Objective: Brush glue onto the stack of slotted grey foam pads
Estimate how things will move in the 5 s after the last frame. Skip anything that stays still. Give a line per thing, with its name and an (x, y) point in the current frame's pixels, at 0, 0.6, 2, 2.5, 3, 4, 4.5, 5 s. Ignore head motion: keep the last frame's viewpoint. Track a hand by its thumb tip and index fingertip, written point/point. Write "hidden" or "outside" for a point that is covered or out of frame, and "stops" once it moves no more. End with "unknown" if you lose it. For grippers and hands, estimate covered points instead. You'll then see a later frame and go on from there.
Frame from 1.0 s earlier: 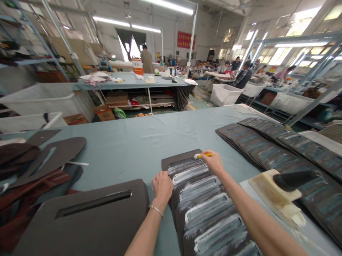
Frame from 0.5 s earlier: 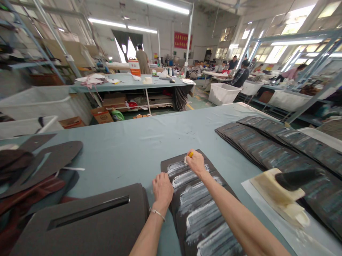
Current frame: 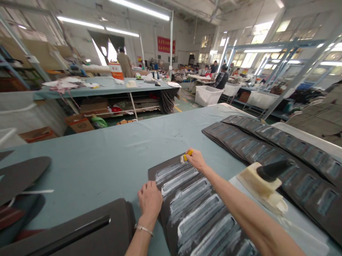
yellow-handled glue brush: (187, 155) (170, 166) (287, 189) (320, 213) (311, 219) (191, 155) (167, 157) (167, 154)
right hand: (191, 155)/(188, 155) (173, 163)/(171, 164) (288, 187)/(282, 187) (318, 209)/(313, 210) (308, 216)/(308, 218) (190, 155)/(189, 155) (168, 156)/(167, 155) (167, 154)/(166, 154)

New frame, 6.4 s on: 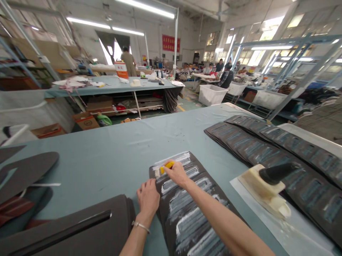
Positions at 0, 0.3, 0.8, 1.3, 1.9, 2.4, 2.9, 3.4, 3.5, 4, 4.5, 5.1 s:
yellow-handled glue brush: (167, 167) (196, 153) (175, 166) (199, 158) (196, 163) (176, 180) (207, 166) (179, 189) (196, 179) (214, 170) (203, 179) (228, 185)
left hand: (153, 190)/(157, 181) (153, 191)/(157, 180) (153, 191)/(157, 183) (154, 197)/(159, 187) (154, 198)/(159, 186) (157, 214)/(162, 202) (157, 211)/(161, 201) (164, 219)/(165, 207) (164, 218)/(166, 207) (166, 217)/(166, 207) (166, 216)/(166, 206) (172, 235)/(174, 225)
right hand: (169, 166)/(167, 165) (196, 154)/(194, 154) (175, 167)/(173, 166) (200, 158)/(198, 158) (195, 164)/(192, 163) (174, 182)/(171, 182) (209, 165)/(206, 164) (183, 187)/(181, 186) (197, 177)/(194, 177) (213, 171)/(210, 170) (208, 178)/(204, 177) (228, 186)/(224, 186)

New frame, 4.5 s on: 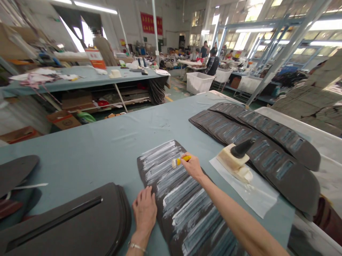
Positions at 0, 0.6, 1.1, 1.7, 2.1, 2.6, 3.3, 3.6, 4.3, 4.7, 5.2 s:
yellow-handled glue brush: (182, 160) (203, 163) (171, 179) (183, 170) (154, 167) (179, 148) (176, 141) (143, 152) (204, 155) (195, 223) (226, 193)
left hand: (153, 193)/(152, 186) (158, 205)/(160, 199) (158, 205)/(160, 200) (156, 205)/(160, 200) (152, 185)/(152, 180) (149, 180)/(150, 179) (145, 173)/(146, 169) (145, 169)/(145, 167) (152, 188)/(151, 183) (181, 249)/(177, 236) (184, 254)/(179, 238)
right hand: (186, 159)/(183, 159) (203, 163)/(201, 163) (174, 178)/(172, 178) (184, 170)/(182, 171) (155, 167)/(152, 167) (180, 148)/(178, 148) (177, 141)/(175, 141) (145, 149)/(143, 149) (206, 153)/(204, 153) (200, 219)/(196, 218) (226, 194)/(222, 194)

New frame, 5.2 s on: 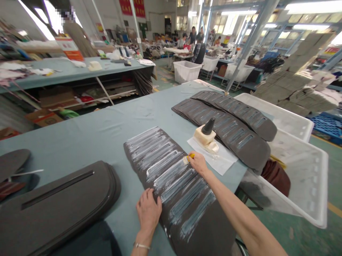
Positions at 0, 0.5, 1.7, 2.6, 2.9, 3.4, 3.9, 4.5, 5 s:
yellow-handled glue brush: (189, 158) (166, 182) (183, 189) (203, 178) (207, 175) (157, 172) (158, 171) (164, 158) (171, 165)
left hand: (156, 198)/(154, 190) (158, 205)/(158, 199) (163, 222)/(164, 214) (169, 228)/(169, 216) (168, 228)/(169, 217) (153, 187)/(153, 182) (152, 189)/(153, 183) (153, 189)/(153, 182) (154, 191)/(154, 184)
right hand: (188, 158)/(186, 159) (168, 182)/(165, 183) (182, 191)/(181, 193) (203, 182)/(200, 181) (208, 174)/(206, 174) (158, 172)/(156, 172) (163, 167)/(161, 168) (159, 161)/(157, 162) (176, 160)/(174, 160)

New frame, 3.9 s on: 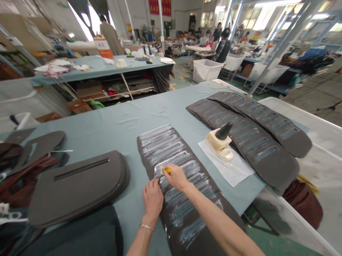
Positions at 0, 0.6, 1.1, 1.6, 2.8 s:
yellow-handled glue brush: (166, 170) (173, 158) (180, 165) (211, 206) (220, 216)
left hand: (159, 186)/(160, 180) (159, 186)/(160, 179) (161, 188)/(161, 181) (164, 225)/(165, 220) outside/(179, 245)
right hand: (171, 166)/(170, 167) (168, 159)/(166, 160) (186, 162)/(183, 162) (213, 206)/(210, 204) (229, 212)/(225, 211)

